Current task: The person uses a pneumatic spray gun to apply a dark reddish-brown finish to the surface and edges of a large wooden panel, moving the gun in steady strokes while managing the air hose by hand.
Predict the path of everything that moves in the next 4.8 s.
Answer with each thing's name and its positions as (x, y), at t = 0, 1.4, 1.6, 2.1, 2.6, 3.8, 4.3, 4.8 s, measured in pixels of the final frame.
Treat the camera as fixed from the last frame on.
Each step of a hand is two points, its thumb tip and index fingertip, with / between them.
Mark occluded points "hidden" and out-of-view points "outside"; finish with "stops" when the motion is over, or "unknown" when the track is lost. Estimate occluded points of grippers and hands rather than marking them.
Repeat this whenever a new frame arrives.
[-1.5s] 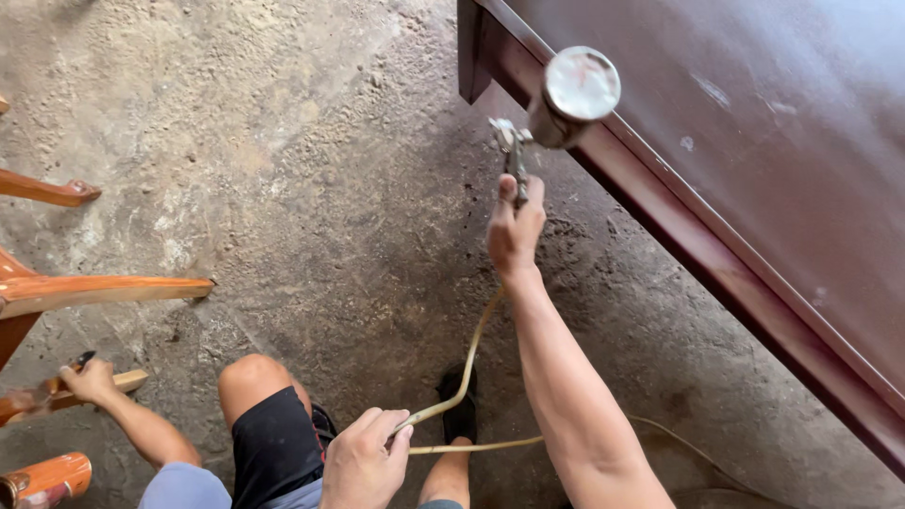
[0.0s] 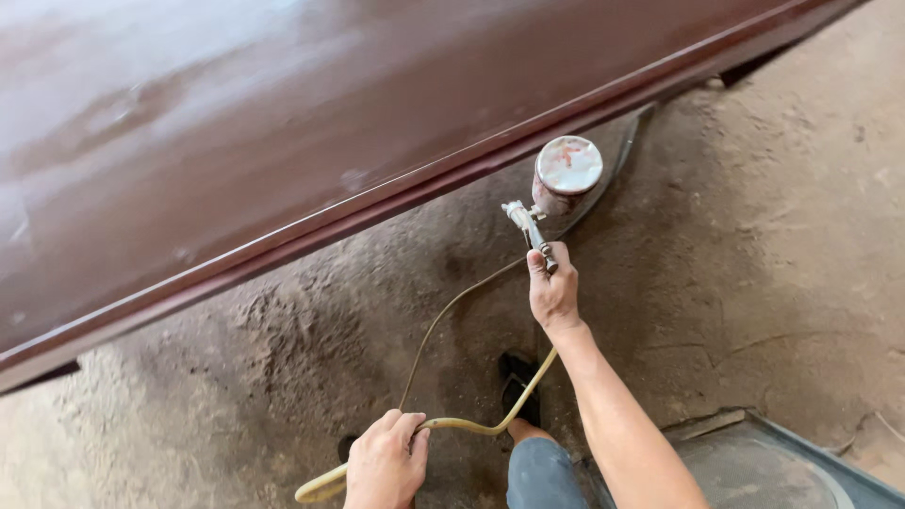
metal spray gun with paint cup: (552, 198) (797, 96) (692, 138) (408, 270) (149, 337) (280, 318) (495, 248) (704, 177)
yellow air hose: (452, 423) (577, 303) (517, 340) outside outside outside (404, 496) (550, 403)
left hand: (427, 430)/(423, 416) (548, 316)/(543, 302) (484, 355)/(478, 340) outside outside outside outside/(374, 498) (516, 408)/(511, 397)
right hand: (533, 253)/(539, 256) (757, 141)/(743, 150) (664, 183)/(655, 195) (393, 324)/(409, 325) (150, 395)/(187, 382) (267, 378)/(298, 367) (482, 308)/(495, 303) (674, 229)/(673, 237)

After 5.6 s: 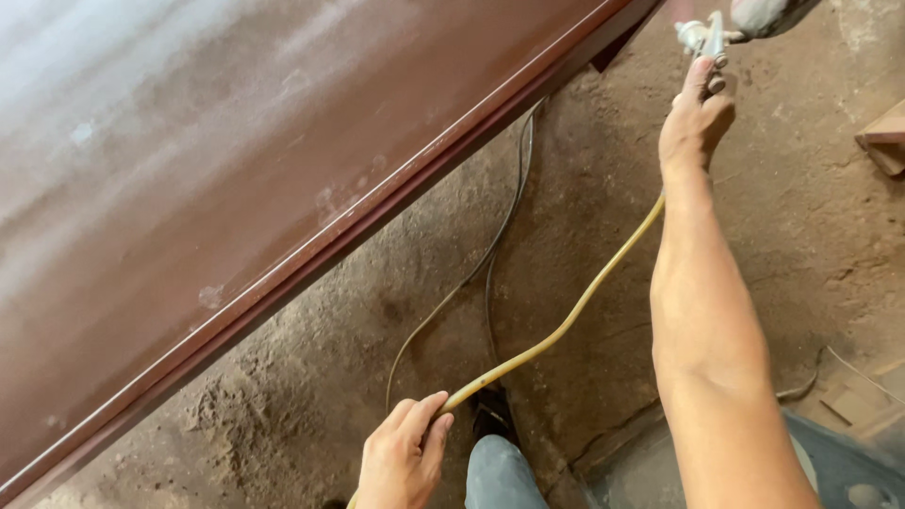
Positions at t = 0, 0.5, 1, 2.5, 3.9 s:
metal spray gun with paint cup: (721, 34) (472, 228) (197, 456) (117, 501) (669, 103)
yellow air hose: (481, 382) outside outside outside (466, 414)
left hand: (447, 419)/(441, 396) outside outside outside (429, 451)/(424, 416)
right hand: (706, 63)/(697, 78) (452, 287)/(459, 294) outside/(226, 503) outside (645, 142)/(640, 144)

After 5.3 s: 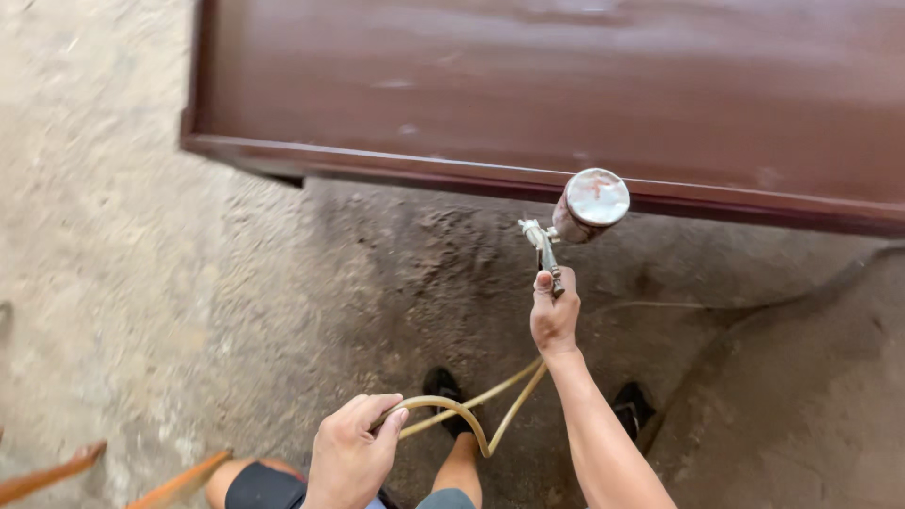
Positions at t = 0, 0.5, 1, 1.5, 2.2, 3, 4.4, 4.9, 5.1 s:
metal spray gun with paint cup: (568, 229) (285, 164) (383, 62) (659, 106) (904, 197) outside (891, 172) (681, 124) (590, 99)
yellow air hose: (431, 402) (304, 441) (356, 314) (492, 260) (721, 275) (817, 295) (658, 238) (463, 228) (376, 227)
left hand: (401, 411)/(396, 398) (274, 474)/(267, 461) (325, 331)/(319, 319) (467, 261)/(462, 246) (711, 266)/(707, 253) (807, 286)/(807, 275) (639, 226)/(637, 216) (438, 228)/(434, 216) (348, 230)/(346, 218)
right hand: (541, 271)/(543, 279) (273, 227)/(295, 224) (361, 131)/(378, 128) (612, 156)/(602, 151) (851, 225)/(820, 220) outside (829, 200)/(800, 207) (631, 166)/(612, 176) (541, 144)/(534, 152)

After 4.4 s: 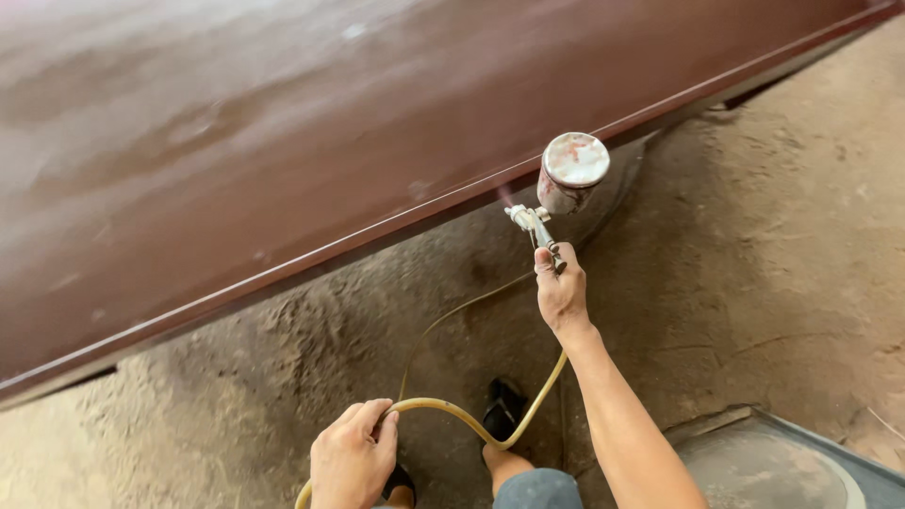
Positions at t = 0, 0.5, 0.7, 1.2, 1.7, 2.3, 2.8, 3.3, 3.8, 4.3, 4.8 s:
metal spray gun with paint cup: (554, 199) (371, 313) (289, 360) (28, 464) outside (243, 386) (436, 316) (570, 274) (729, 211) (866, 132) (785, 153)
yellow air hose: (427, 403) outside outside outside outside outside outside (439, 467) (554, 402) (639, 377) (628, 384)
left hand: (393, 414)/(389, 405) outside outside outside outside outside outside (410, 471)/(404, 460) (525, 406)/(519, 396) (603, 398)/(598, 368) (613, 403)/(607, 400)
right hand: (539, 250)/(543, 262) (363, 369)/(379, 374) (277, 420)/(302, 414) outside/(76, 497) outside (236, 446)/(270, 429) (420, 369)/(436, 362) (553, 327)/(559, 335) (699, 255)/(695, 263) (835, 169)/(823, 188) (785, 201)/(774, 217)

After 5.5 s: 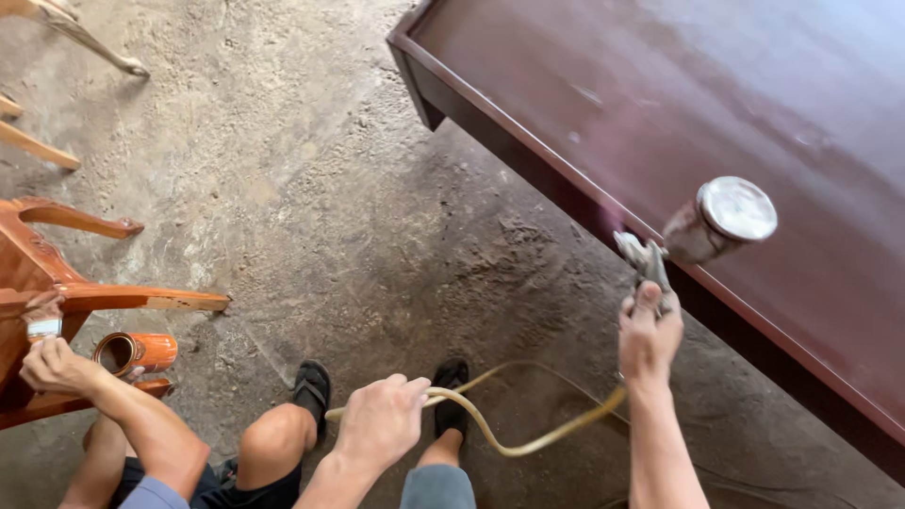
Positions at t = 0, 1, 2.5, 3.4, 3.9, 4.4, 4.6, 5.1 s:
metal spray gun with paint cup: (684, 242) (533, 68) outside (735, 237) (493, 79) (468, 64) (571, 144) (860, 354)
yellow air hose: (452, 396) (407, 262) (781, 382) (542, 276) (413, 279) (427, 248) (476, 247) (639, 338)
left hand: (424, 397)/(425, 390) (383, 265)/(389, 255) (751, 363)/(764, 357) (522, 273)/(529, 265) (389, 284)/(393, 275) (402, 251)/(405, 241) (453, 242)/(455, 234) (623, 318)/(628, 310)
right hand: (655, 283)/(637, 291) (492, 109)/(501, 127) outside (687, 259)/(670, 264) (461, 117)/(467, 131) (443, 112)/(456, 120) (543, 177)/(548, 183) (806, 363)/(787, 366)

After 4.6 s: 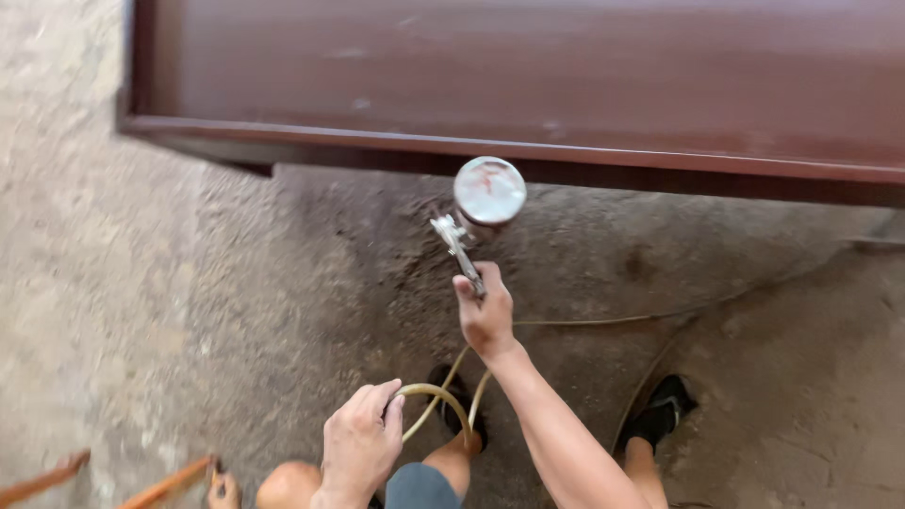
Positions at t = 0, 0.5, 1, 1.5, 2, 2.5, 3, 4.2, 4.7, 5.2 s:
metal spray gun with paint cup: (471, 223) (893, 300) outside outside (878, 316) (473, 283) (290, 262) outside outside outside
yellow air hose: (427, 389) (652, 398) (886, 406) (894, 400) (672, 428) (413, 503) (366, 496) outside (863, 481) (760, 507)
left hand: (398, 400)/(396, 387) (623, 386)/(623, 372) (846, 393)/(846, 378) (853, 402)/(857, 383) (638, 428)/(639, 409) outside/(388, 500) outside/(339, 505) (823, 508)/(827, 491) (829, 488)/(836, 470) (722, 508)/(730, 486)
right hand: (459, 277)/(470, 269) (843, 340)/(822, 343) outside outside (830, 352)/(811, 360) (453, 338)/(465, 326) (293, 317)/(316, 300) outside outside outside/(903, 405)

